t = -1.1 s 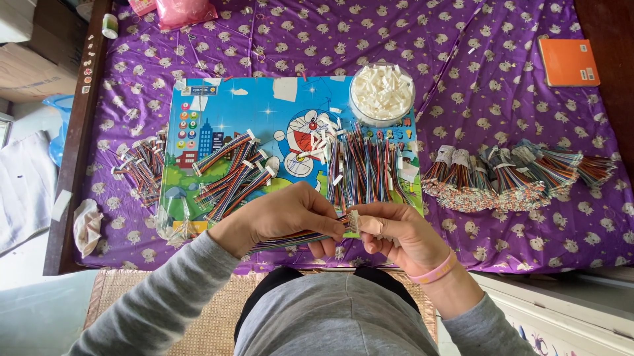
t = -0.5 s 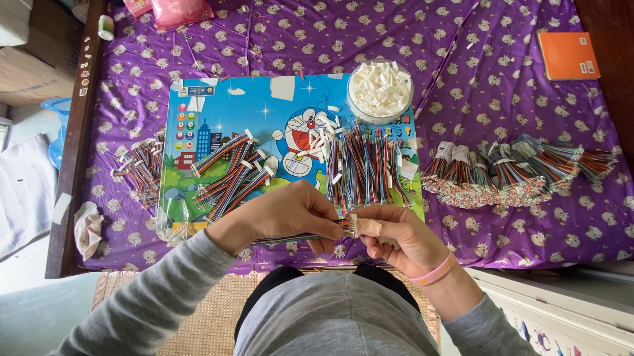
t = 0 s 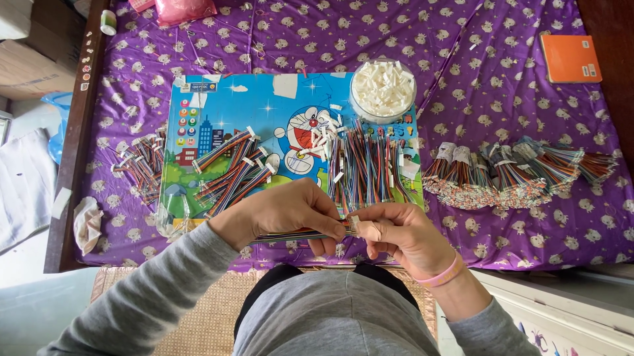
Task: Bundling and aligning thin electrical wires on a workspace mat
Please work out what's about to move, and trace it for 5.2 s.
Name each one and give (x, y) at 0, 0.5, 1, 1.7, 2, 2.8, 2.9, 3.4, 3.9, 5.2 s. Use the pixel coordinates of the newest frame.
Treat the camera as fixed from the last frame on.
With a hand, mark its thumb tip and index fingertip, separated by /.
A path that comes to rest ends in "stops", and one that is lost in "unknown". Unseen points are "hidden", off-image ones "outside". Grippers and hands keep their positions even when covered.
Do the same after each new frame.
multicolored wire harness with white connector: (297, 234) (298, 236) (301, 237) (309, 238) (311, 225) (316, 215) (316, 214) (304, 208) (304, 209) hidden
left hand: (344, 235)/(345, 236) (344, 233)/(345, 236) (343, 231)/(342, 235) (336, 231)/(340, 244) (350, 224)/(341, 245) (340, 212)/(342, 219) (338, 209)/(341, 217) (344, 201)/(333, 218) (343, 209)/(332, 222) (331, 199)/(332, 197)
right hand: (361, 230)/(353, 219) (363, 228)/(354, 220) (357, 227)/(353, 217) (345, 231)/(342, 225) (354, 226)/(351, 220) (362, 213)/(358, 208) (358, 214)/(356, 210) (361, 209)/(359, 206) (359, 210)/(357, 205) (388, 193)/(386, 202)

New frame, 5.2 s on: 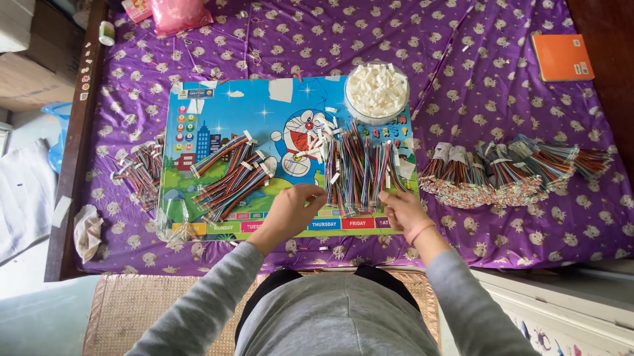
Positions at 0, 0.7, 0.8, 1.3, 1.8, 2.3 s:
multicolored wire harness with white connector: (381, 173) (363, 147) (353, 150) (331, 162) (319, 177) (322, 194)
left hand: (327, 200)/(328, 198) (364, 190)/(366, 203) (359, 194)/(363, 208) (344, 173)/(352, 182) (301, 135)/(313, 130) (320, 156)/(332, 162)
right hand: (383, 193)/(381, 202) (359, 202)/(360, 216) (358, 206)/(361, 220) (344, 214)/(353, 231) (345, 229)/(367, 249) (351, 239)/(335, 242)

